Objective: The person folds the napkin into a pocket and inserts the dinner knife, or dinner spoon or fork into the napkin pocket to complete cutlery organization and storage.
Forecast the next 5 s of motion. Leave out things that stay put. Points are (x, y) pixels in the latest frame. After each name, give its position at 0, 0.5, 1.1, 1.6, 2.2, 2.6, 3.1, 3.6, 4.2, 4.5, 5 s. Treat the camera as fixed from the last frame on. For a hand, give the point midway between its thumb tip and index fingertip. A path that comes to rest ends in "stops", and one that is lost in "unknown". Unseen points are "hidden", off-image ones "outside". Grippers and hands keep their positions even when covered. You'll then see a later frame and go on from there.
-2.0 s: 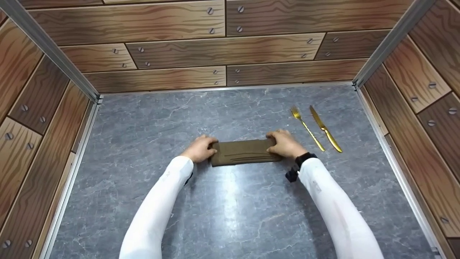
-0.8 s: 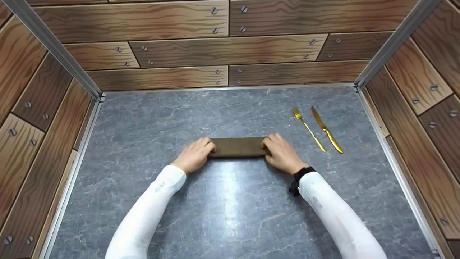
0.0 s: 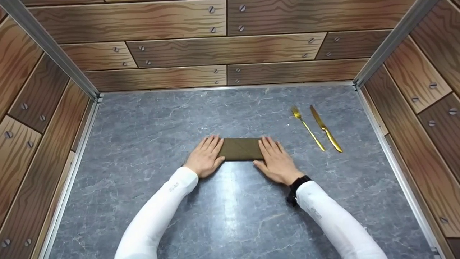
gold fork: (308, 129) (308, 129) (308, 129) (308, 129) (308, 129) (308, 129) (302, 122) (302, 126) (295, 129) (290, 121) (264, 123)
left hand: (231, 151) (226, 154) (228, 170) (247, 187) (247, 186) (250, 184) (275, 172) (281, 169) (280, 163) (276, 154) (268, 151)
right hand: (263, 154) (267, 158) (269, 147) (249, 136) (250, 136) (281, 130) (308, 128) (307, 132) (302, 131) (293, 122) (270, 122)

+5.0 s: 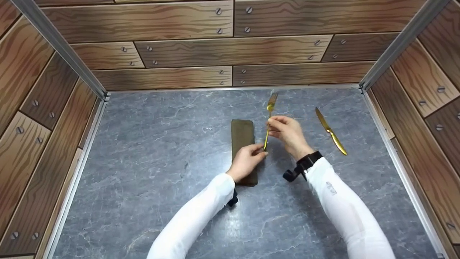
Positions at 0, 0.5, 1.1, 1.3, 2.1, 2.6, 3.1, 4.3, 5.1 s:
gold fork: (269, 124) (251, 134) (249, 121) (245, 121) (237, 140) (238, 147) stops
left hand: (272, 152) (259, 160) (254, 190) (254, 194) (256, 194) unknown
right hand: (274, 123) (257, 129) (257, 117) (254, 116) (243, 139) (246, 150) (246, 151) (308, 128) (335, 140)

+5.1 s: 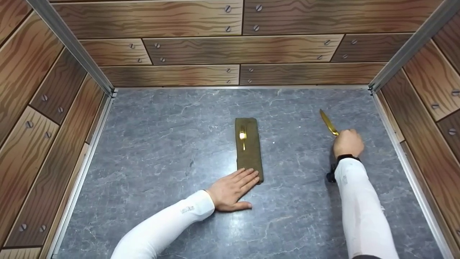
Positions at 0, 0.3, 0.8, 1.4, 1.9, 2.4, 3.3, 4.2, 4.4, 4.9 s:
gold dinner knife: (337, 134) (334, 135) (306, 114) (264, 123) (262, 125) (261, 127) (255, 114) (253, 129) (252, 133) (251, 140)
left hand: (261, 193) (262, 193) (265, 176) (268, 153) (267, 157) (265, 164) (263, 194) unknown
right hand: (343, 142) (340, 139) (310, 123) (270, 132) (269, 131) (268, 132) (263, 119) (260, 134) (259, 138) (260, 143)

